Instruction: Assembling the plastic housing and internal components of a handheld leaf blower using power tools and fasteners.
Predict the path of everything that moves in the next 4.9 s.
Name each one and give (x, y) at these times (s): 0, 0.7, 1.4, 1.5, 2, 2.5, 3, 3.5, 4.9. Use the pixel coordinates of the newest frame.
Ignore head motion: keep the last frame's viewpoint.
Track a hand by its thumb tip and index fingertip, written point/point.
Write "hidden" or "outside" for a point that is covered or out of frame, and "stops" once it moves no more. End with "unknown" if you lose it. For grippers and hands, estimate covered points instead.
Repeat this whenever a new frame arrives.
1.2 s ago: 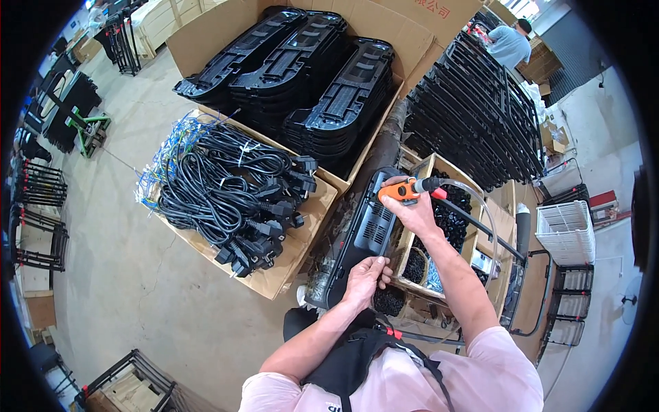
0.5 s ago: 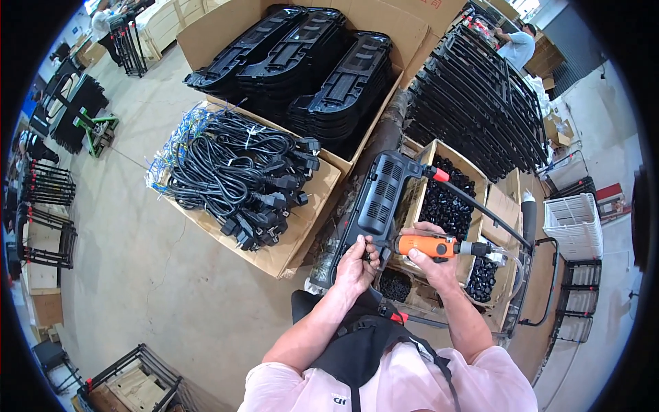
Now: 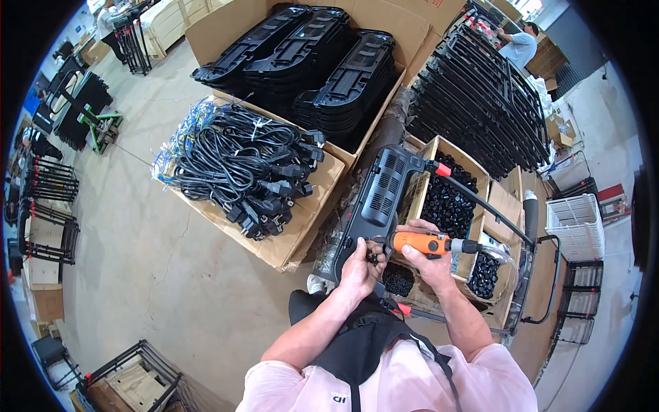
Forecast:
orange pneumatic screwdriver: (421, 243) (390, 235) (410, 253) (410, 258) (408, 263) (391, 257) (375, 257) (481, 314) (447, 297)
handful of small black screws: (372, 256) (364, 264) (358, 270) (358, 268) (359, 268) (355, 268) (381, 264) (404, 259) hidden
left hand: (362, 240)/(376, 241) (368, 260)/(377, 257) (349, 252)/(360, 253) (349, 251)/(360, 251) (350, 252)/(361, 249) (351, 253)/(357, 249) (365, 262)/(374, 257) (406, 242)/(414, 247) (407, 301)/(388, 302)
right hand: (405, 249)/(412, 224) (373, 244)/(376, 223) (392, 261)/(398, 232) (392, 268)/(399, 238) (390, 271)/(397, 243) (372, 264)/(379, 237) (359, 265)/(361, 243) (467, 313)/(480, 296) (451, 324)/(445, 324)

